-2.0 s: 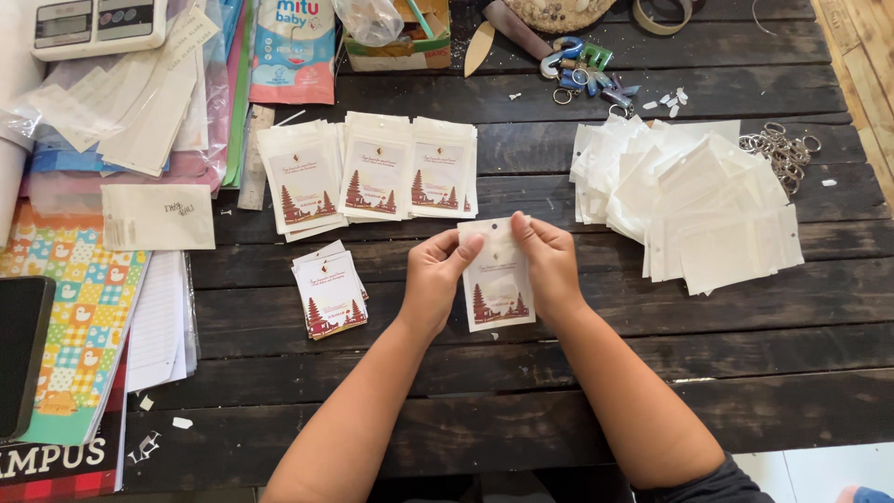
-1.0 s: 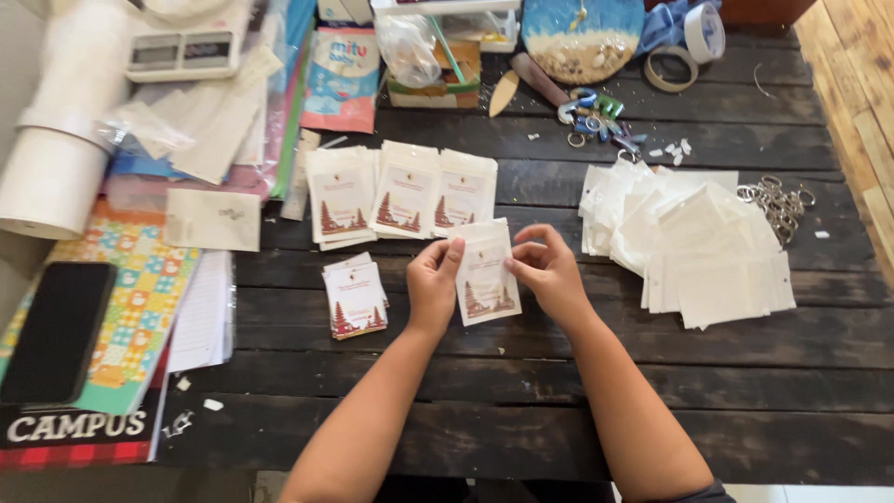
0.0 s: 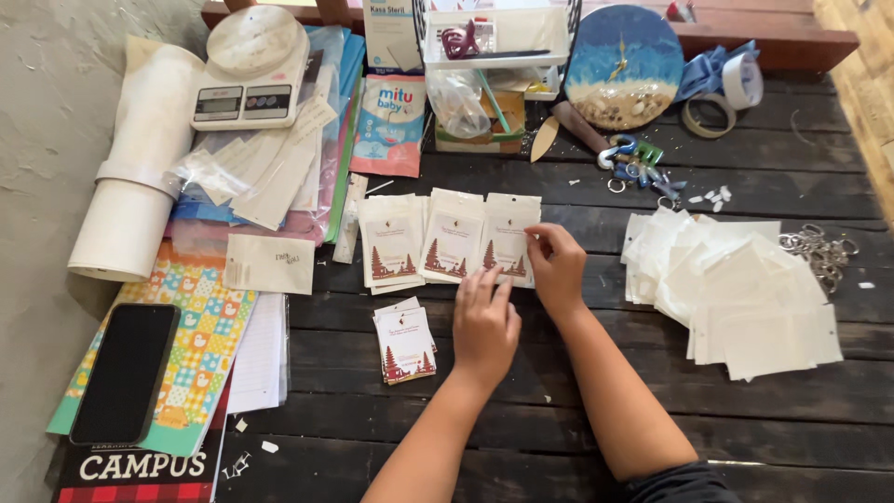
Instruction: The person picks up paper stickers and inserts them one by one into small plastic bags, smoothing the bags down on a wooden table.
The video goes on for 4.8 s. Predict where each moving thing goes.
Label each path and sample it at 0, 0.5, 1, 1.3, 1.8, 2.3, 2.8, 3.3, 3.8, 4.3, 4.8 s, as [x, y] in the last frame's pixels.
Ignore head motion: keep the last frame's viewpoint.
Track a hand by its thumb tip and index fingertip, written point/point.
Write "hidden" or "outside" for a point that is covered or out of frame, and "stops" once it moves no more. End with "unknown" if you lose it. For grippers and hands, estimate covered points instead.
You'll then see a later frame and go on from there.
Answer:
small white plastic zip bag: [782, 342] [782, 342] [782, 342] [782, 342] [782, 342] [742, 336] [797, 333] [561, 353] [534, 364] [535, 366] [532, 373]
left hand: [507, 305]/[511, 280] [515, 312]/[514, 283] [506, 305]/[518, 297] [506, 309]/[521, 301] [660, 403]/[689, 384] [715, 412]/[721, 382] [615, 386]/[637, 368] [481, 331]/[494, 324] [491, 336]/[494, 317] [491, 342]/[499, 326] [493, 354]/[506, 345]
right hand: [531, 235]/[527, 230] [515, 248]/[522, 234] [548, 256]/[545, 249] [625, 323]/[620, 315] [802, 358]/[812, 347] [762, 348]/[795, 348] [813, 345]/[846, 352] [582, 341]/[593, 305] [544, 345]/[542, 313] [543, 349]/[550, 315] [557, 326]/[561, 317]

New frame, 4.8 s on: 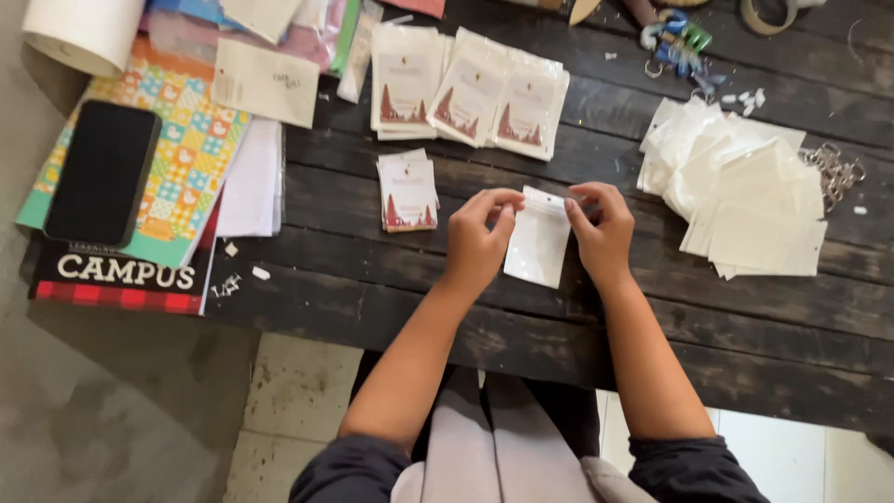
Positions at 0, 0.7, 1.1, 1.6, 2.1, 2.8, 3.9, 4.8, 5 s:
small white plastic zip bag: [538, 238] [538, 236] [538, 236] [538, 236] [538, 236] [538, 236] [534, 236] [565, 234] [558, 236]
paper sticker with red temple print: [409, 194] [409, 194] [405, 193] [407, 196] [418, 201] [593, 196] [599, 203] [611, 243] [607, 246]
left hand: [509, 205]/[525, 197] [474, 471]/[468, 477] [464, 429]/[451, 438] [466, 440]/[450, 445] [455, 449]/[473, 437] [545, 182]/[550, 168] [532, 213]/[532, 191] [571, 215]/[569, 183] [577, 220]/[577, 190]
right hand: [569, 199]/[575, 190] [434, 197]/[440, 197] [421, 202]/[435, 203] [424, 209]/[436, 210] [439, 201]/[443, 204] [599, 214]/[635, 160] [625, 192]/[627, 188] [590, 201]/[599, 184] [582, 209]/[589, 197]

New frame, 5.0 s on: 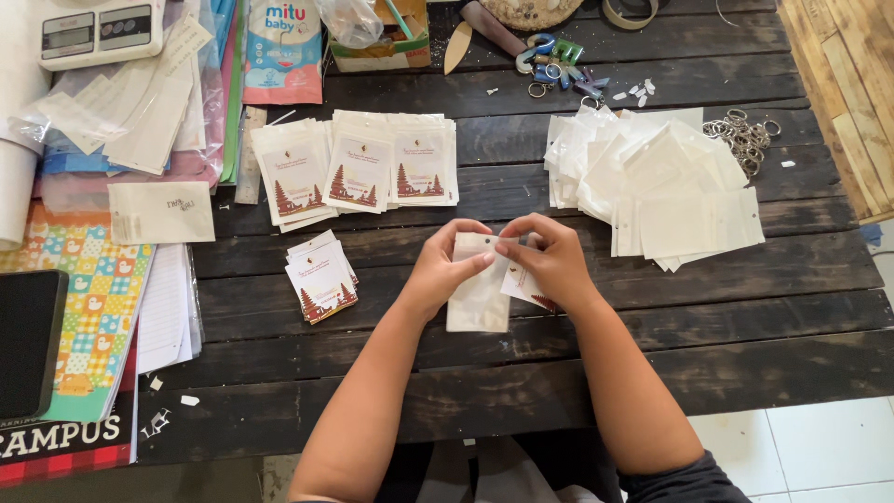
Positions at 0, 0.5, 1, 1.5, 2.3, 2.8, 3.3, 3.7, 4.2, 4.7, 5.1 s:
small white plastic zip bag: [479, 282] [480, 289] [481, 293] [483, 294] [481, 289] [488, 294] [472, 296] [464, 293] [466, 292] [467, 276] [472, 278]
paper sticker with red temple print: [531, 279] [525, 279] [518, 283] [518, 282] [515, 289] [521, 294] [527, 299] [527, 299] [527, 299] [523, 265] [517, 234]
left hand: [495, 261]/[488, 230] [460, 219]/[509, 228] [462, 226]/[506, 234] [477, 229]/[509, 232] [469, 227]/[495, 224] [481, 236]/[508, 233] [486, 238]/[507, 231] [489, 251]/[499, 234] [491, 260]/[504, 241] [469, 235]/[496, 219] [457, 240]/[488, 213]
right hand: [497, 248]/[501, 235] [495, 246]/[500, 239] [485, 254]/[487, 238] [492, 249]/[491, 251] [491, 257]/[491, 258] [496, 260]/[499, 262] [490, 271]/[492, 267] [492, 280]/[494, 275] [492, 277]/[495, 270] [526, 230]/[525, 221] [543, 222]/[548, 188]

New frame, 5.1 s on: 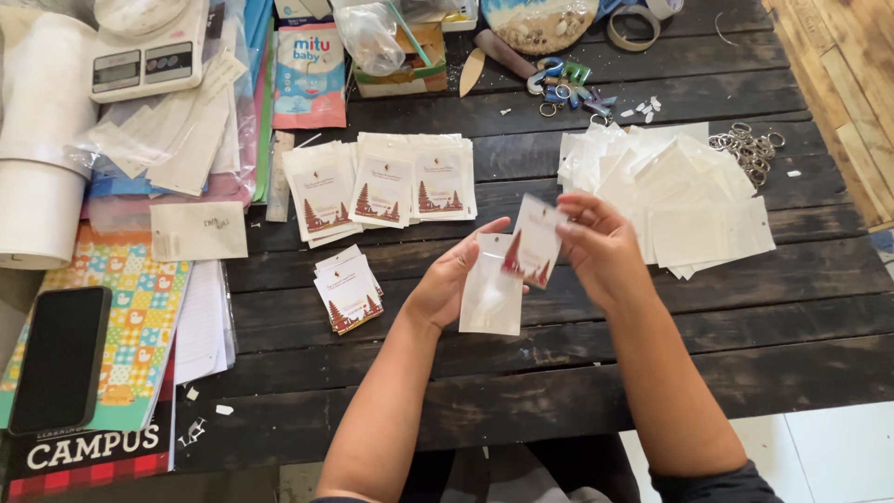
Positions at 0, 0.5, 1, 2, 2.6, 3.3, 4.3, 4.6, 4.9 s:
paper sticker with red temple print: [535, 242] [520, 195] [516, 210] [520, 218] [512, 226] stops
left hand: [476, 249]/[505, 224] [474, 244]/[507, 223] [474, 241]/[504, 227] [478, 243]/[517, 232] [481, 247]/[510, 230] [472, 231]/[522, 248] [475, 239]/[512, 235] stops
right hand: [558, 231]/[561, 199] [548, 194]/[560, 181] [540, 200]/[548, 182] [520, 228]/[533, 180] [513, 238]/[515, 188] [501, 240]/[507, 193] [501, 233]/[511, 191] [501, 232]/[511, 190] [508, 238]/[511, 200]

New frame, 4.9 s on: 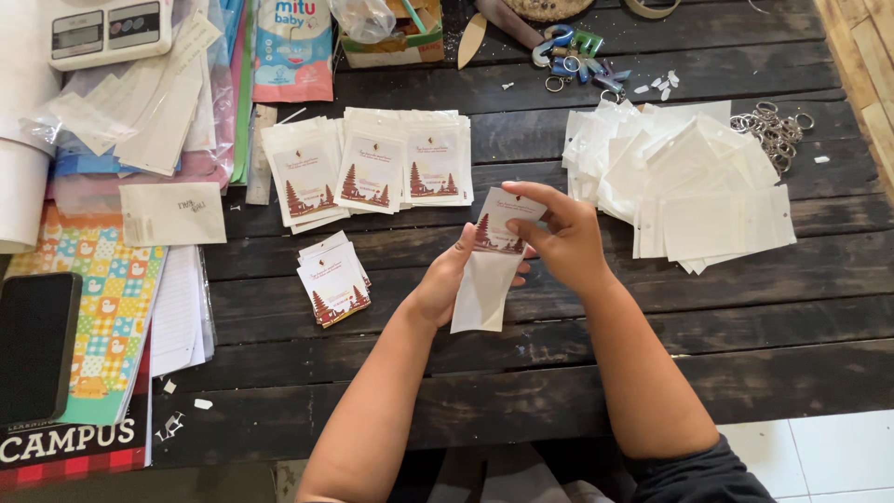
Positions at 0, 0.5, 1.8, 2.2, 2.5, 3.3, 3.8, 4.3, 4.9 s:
paper sticker with red temple print: [507, 222] [507, 219] [516, 208] [512, 220] [503, 223] [497, 233] [494, 247] [486, 255] [483, 267]
left hand: [472, 225]/[516, 229] [466, 225]/[514, 225] [461, 222]/[507, 212] [466, 223]/[510, 214] [463, 221]/[507, 212] [464, 218]/[525, 239] [462, 218]/[520, 232] [460, 213]/[511, 207] [454, 218]/[502, 204]
right hand: [507, 230]/[512, 188] [505, 223]/[518, 179] [514, 214]/[534, 173] [513, 223]/[525, 186] [507, 222]/[509, 190] [512, 208]/[512, 195] [503, 221]/[504, 210] [492, 224]/[488, 217] [483, 238]/[483, 233]

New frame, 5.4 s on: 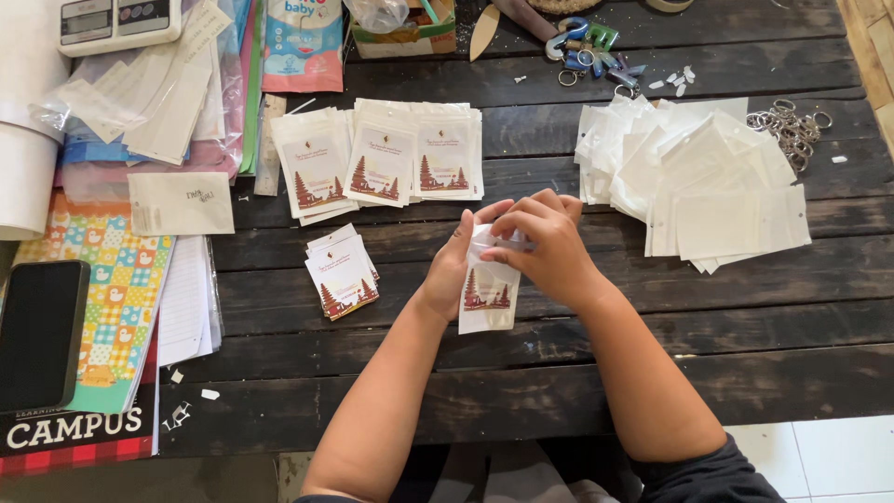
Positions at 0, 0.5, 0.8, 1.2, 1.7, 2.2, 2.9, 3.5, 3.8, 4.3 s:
small white plastic zip bag: [490, 281] [488, 279] [488, 279] [502, 258] [506, 251] [508, 258] [509, 266] [511, 265] [513, 261] [476, 241]
paper sticker with red temple print: [492, 275] [489, 275] [488, 287] [502, 269] [509, 265] [509, 270] [509, 276] [511, 275] [513, 271] [476, 252]
left hand: [466, 215]/[507, 205] [466, 215]/[508, 202] [466, 214]/[508, 201] [492, 229]/[511, 224] [500, 217]/[503, 229] [498, 219]/[497, 246] [524, 236]/[508, 239] [496, 224]/[505, 240] [492, 224]/[498, 234] [456, 202]/[463, 208]
right hand: [481, 254]/[496, 237] [482, 248]/[498, 237] [486, 252]/[493, 233] [494, 236]/[506, 208] [496, 219]/[514, 212] [496, 224]/[509, 216] [525, 210]/[523, 233] [536, 207]/[529, 233] [542, 205]/[534, 234] [503, 256]/[509, 213]

